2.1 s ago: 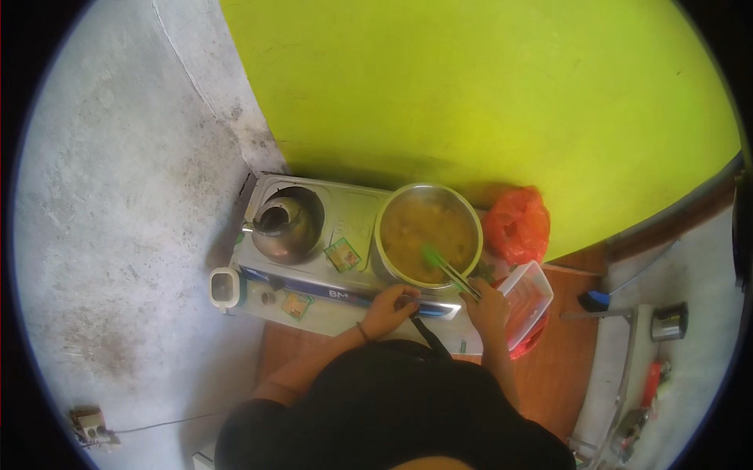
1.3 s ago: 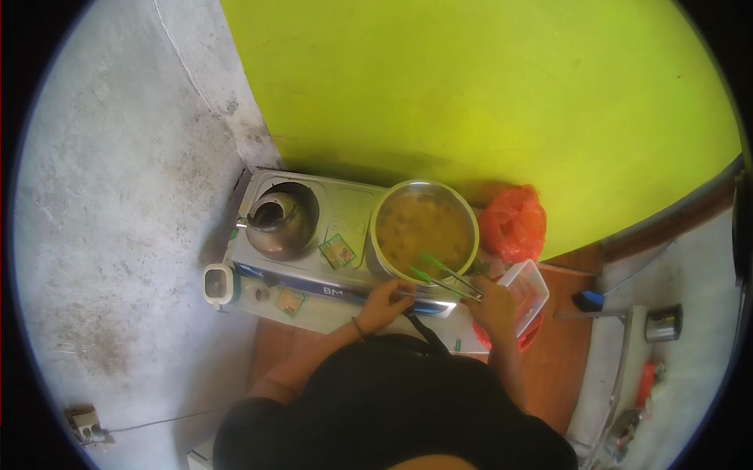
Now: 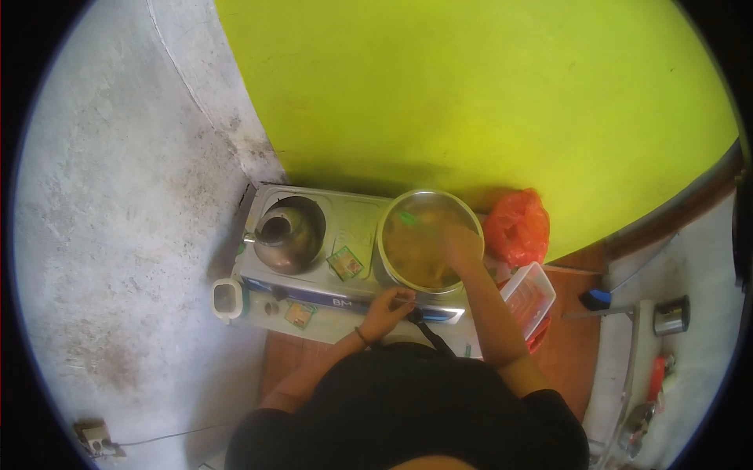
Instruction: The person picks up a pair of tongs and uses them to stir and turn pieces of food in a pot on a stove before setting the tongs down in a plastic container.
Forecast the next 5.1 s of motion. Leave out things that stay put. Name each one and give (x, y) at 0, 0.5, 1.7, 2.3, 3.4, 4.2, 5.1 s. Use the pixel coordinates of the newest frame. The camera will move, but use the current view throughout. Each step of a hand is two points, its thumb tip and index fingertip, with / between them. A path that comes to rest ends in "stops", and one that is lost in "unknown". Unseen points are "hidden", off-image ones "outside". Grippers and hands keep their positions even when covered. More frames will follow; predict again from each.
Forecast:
green-tipped metal tongs: (433, 229) (426, 250) (455, 249) (472, 252) (439, 270) (430, 270) (442, 275)
right hand: (441, 239)/(445, 233) (435, 264)/(439, 256) (461, 265)/(470, 252) (478, 270)/(489, 261) (452, 289)/(463, 276) (436, 283)/(443, 273) (457, 292)/(466, 278)

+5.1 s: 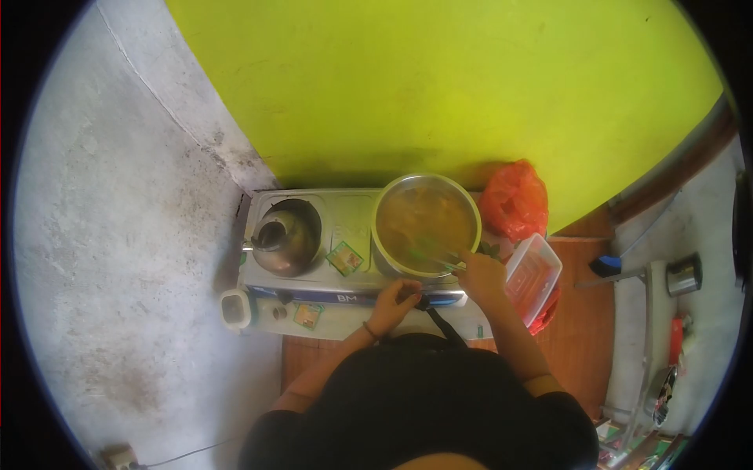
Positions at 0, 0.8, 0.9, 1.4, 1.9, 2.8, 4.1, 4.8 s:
green-tipped metal tongs: (439, 257) (435, 267) (434, 263) (443, 258) (444, 257) (455, 263) (461, 260) (460, 266)
right hand: (456, 273)/(464, 258) (447, 280)/(455, 270) (446, 278)/(457, 270) (460, 270)/(467, 269) (460, 273)/(469, 265) (468, 273)/(478, 264) (474, 274)/(483, 267) (474, 282)/(484, 273)

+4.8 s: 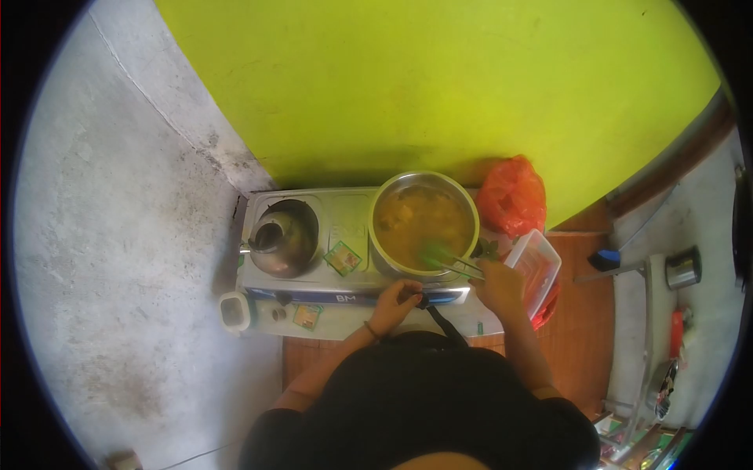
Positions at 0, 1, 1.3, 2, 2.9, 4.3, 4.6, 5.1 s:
green-tipped metal tongs: (459, 264) (458, 247) (454, 243) (465, 252) (465, 235) (453, 208) (434, 200) (419, 249)
right hand: (472, 280)/(483, 271) (477, 244)/(474, 237) (473, 245)/(474, 236) (488, 266)/(487, 252) (482, 251)/(489, 238) (465, 225)/(474, 215) (447, 214)/(450, 206) (440, 256)/(435, 248)

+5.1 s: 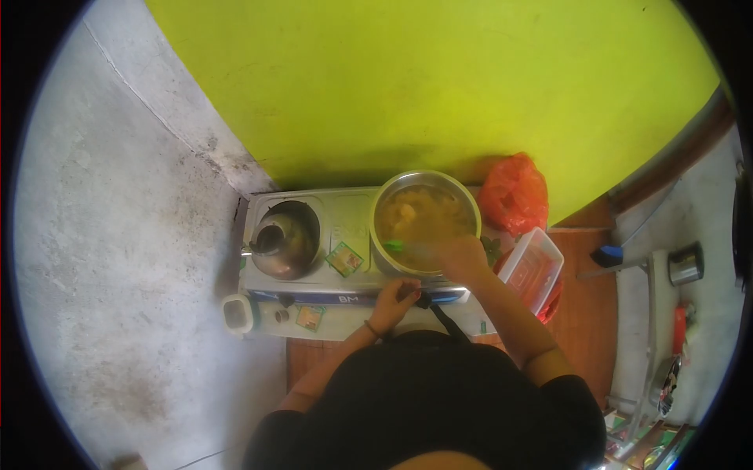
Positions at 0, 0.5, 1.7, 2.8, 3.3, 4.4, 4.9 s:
green-tipped metal tongs: (421, 250) (461, 262) (436, 246) (449, 246) (460, 232) (460, 239) (458, 239)
right hand: (442, 257)/(437, 249) (484, 267)/(481, 258) (448, 260)/(457, 247) (461, 268)/(475, 248) (466, 252)/(481, 241) (468, 256)/(482, 246) (466, 260)/(479, 249)

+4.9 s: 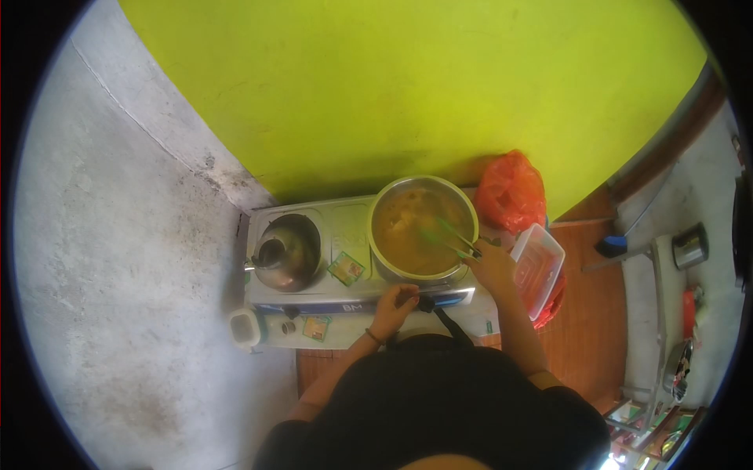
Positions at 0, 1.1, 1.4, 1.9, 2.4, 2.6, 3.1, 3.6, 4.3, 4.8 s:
green-tipped metal tongs: (455, 241) (467, 233) (468, 236) (467, 234) (465, 235) (469, 233) (462, 230) (449, 248) (464, 235) (463, 237)
right hand: (464, 261)/(477, 250) (477, 250)/(485, 242) (479, 254)/(487, 246) (473, 247)/(485, 242) (471, 246)/(483, 241) (478, 247)/(490, 242) (480, 248)/(488, 250) (465, 261)/(475, 257) (474, 251)/(486, 245) (474, 249)/(478, 242)

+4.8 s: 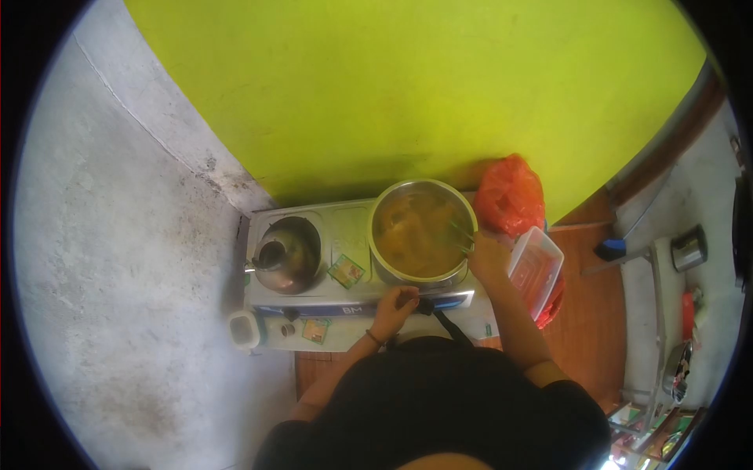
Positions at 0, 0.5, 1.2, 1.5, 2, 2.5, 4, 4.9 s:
green-tipped metal tongs: (462, 240) (468, 238) (445, 244) (437, 239) (422, 247) (423, 256) (419, 247) (432, 208)
right hand: (474, 252)/(478, 245) (479, 256)/(491, 247) (456, 261)/(466, 253) (450, 255)/(464, 242) (437, 260)/(451, 240) (441, 269)/(454, 257) (433, 262)/(444, 249) (445, 229)/(455, 215)

